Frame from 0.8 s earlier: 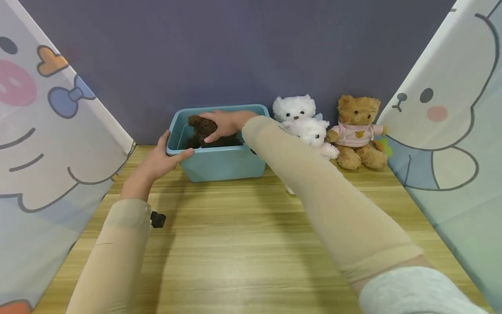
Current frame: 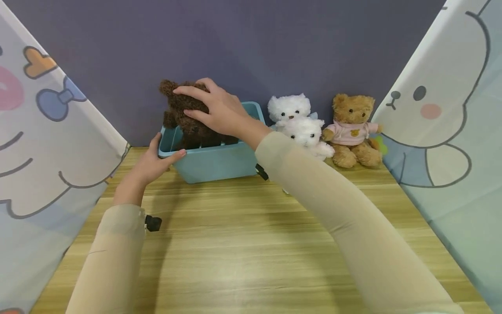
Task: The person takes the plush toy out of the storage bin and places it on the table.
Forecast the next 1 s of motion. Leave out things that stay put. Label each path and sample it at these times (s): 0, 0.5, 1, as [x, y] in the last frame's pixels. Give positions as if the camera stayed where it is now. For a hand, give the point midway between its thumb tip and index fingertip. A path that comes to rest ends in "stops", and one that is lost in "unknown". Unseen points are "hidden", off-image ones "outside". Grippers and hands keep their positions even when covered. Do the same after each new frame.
dark brown teddy bear: [196, 117] [205, 91] [243, 101]
right hand: [172, 100] [201, 70] [270, 90]

